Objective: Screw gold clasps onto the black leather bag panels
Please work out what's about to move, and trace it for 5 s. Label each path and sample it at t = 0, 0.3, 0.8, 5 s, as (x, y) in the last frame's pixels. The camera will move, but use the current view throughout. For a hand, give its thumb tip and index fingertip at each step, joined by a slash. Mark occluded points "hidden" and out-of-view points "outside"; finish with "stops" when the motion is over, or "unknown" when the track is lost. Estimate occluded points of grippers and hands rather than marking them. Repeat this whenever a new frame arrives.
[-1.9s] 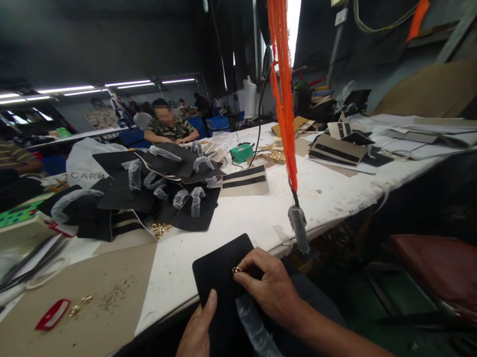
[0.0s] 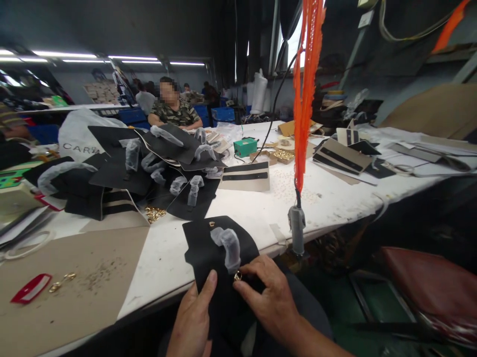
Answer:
black bag panel with striped back: (222, 273) (223, 284) (223, 283) hidden
black bag panel with striped back: (245, 177) (245, 177) (245, 177) (228, 291)
small gold clasp: (69, 277) (69, 277) (69, 277) (59, 281)
left hand: (218, 270)/(216, 257) (216, 275)/(219, 264) (218, 279)/(216, 265) (140, 330)/(165, 306)
right hand: (239, 283)/(241, 280) (236, 288)/(233, 290) (240, 291)/(236, 299) (74, 284)/(77, 279)

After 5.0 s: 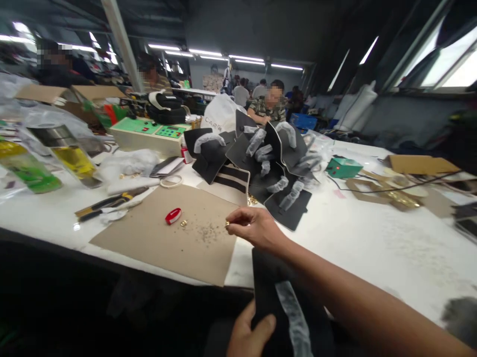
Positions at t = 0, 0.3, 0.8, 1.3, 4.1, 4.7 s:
black bag panel with striped back: (289, 307) (309, 330) (337, 350) outside outside (339, 348)
small gold clasp: (227, 225) (319, 302) (332, 313) (365, 328) hidden hidden
left hand: (277, 314)/(274, 296) (299, 322)/(288, 301) (332, 330)/(313, 315) (361, 342)/(336, 327) outside/(351, 345) (318, 278)/(304, 256)
right hand: (228, 231)/(227, 228) (321, 305)/(316, 303) (336, 319)/(332, 315) (372, 334)/(370, 334) outside (326, 281)/(327, 286)

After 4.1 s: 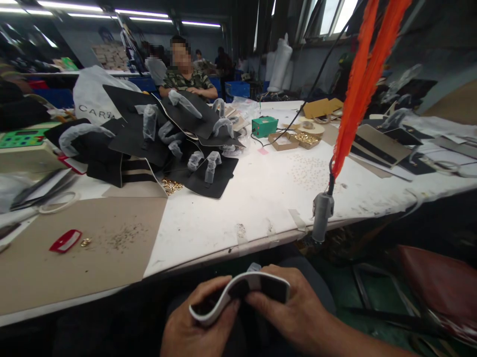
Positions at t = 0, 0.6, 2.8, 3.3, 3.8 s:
black bag panel with striped back: (242, 296) (241, 279) (239, 275) (236, 281) (236, 279)
left hand: (235, 289)/(228, 277) (224, 235)/(217, 222) (230, 242)/(228, 232) stops
right hand: (248, 291)/(246, 300) (233, 235)/(237, 237) (333, 200)/(340, 205) (333, 198)/(336, 203) (285, 228)/(287, 227)

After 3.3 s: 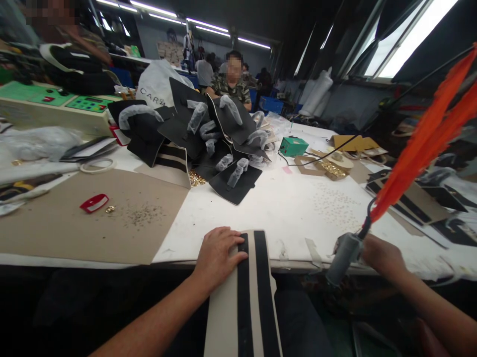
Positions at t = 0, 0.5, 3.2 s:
grey electric screwdriver: (344, 257) (344, 257) (333, 231)
black bag panel with striped back: (243, 296) (243, 294) (244, 285)
right hand: (358, 239)/(361, 246) (313, 257)/(312, 257) (322, 240)/(315, 236)

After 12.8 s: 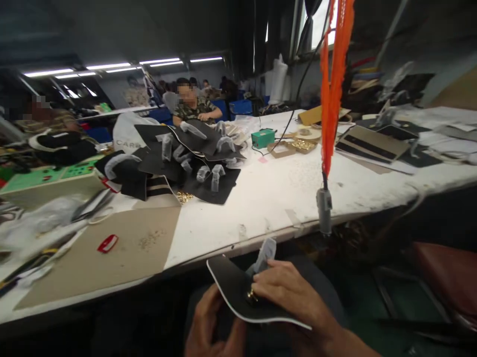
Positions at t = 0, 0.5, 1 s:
black bag panel with striped back: (250, 297) (260, 318) (248, 274)
right hand: (268, 318)/(251, 294) (263, 315)/(245, 300) (245, 272)/(251, 282)

